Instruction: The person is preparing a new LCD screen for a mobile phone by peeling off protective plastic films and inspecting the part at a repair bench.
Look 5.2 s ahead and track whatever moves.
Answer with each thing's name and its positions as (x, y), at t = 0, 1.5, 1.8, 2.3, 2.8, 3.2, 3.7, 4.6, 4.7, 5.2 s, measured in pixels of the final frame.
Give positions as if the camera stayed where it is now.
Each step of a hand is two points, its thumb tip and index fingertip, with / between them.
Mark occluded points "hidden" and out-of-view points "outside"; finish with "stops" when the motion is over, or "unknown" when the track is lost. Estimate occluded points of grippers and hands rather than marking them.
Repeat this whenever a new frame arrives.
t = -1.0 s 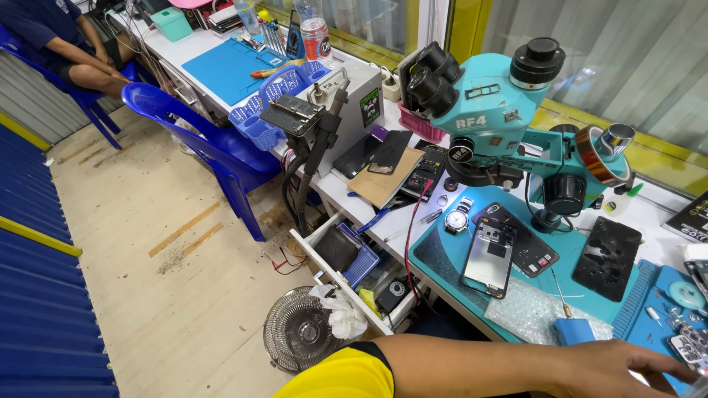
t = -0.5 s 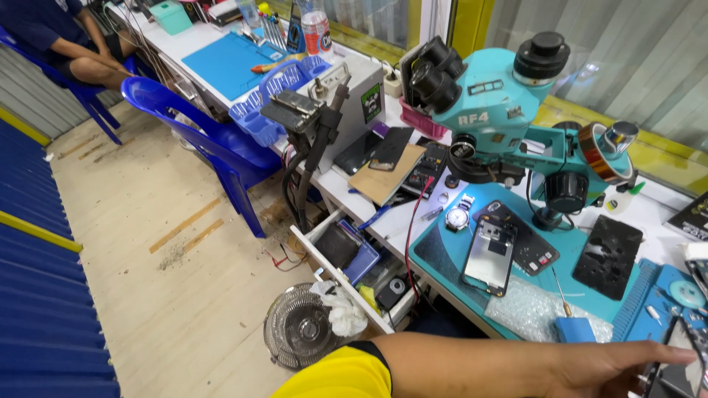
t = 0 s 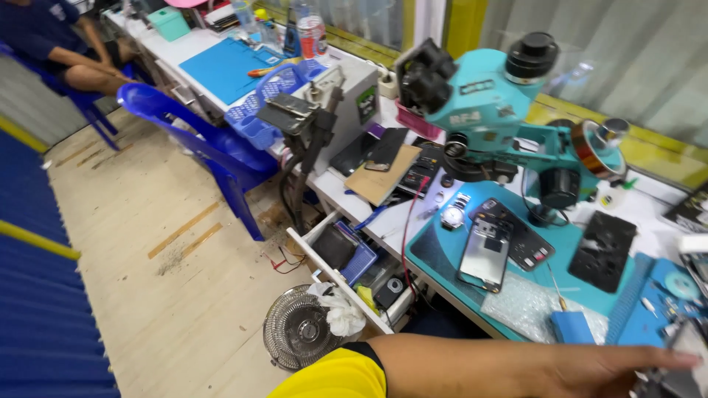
black phone LCD screen: hidden (657, 378) (673, 387) (693, 395) outside outside outside outside stops
right hand: (694, 303)/(666, 283) outside outside outside outside outside outside/(695, 392) outside outside outside

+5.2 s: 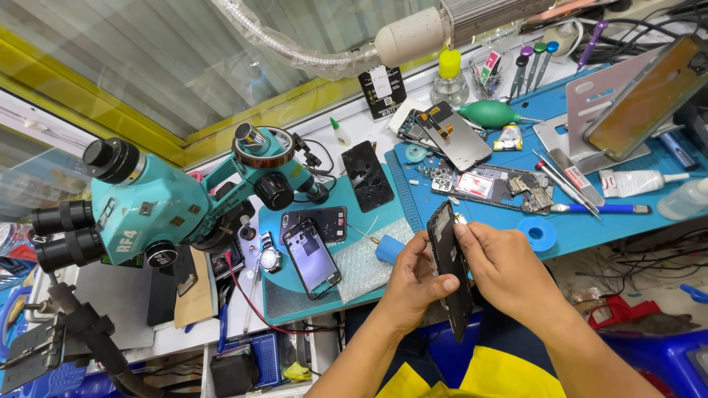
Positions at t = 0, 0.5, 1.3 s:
left hand: (455, 274)/(453, 239) (451, 260)/(464, 240) (434, 246)/(454, 250)
right hand: (460, 227)/(474, 263) (473, 214)/(479, 220) (492, 204)/(506, 213)

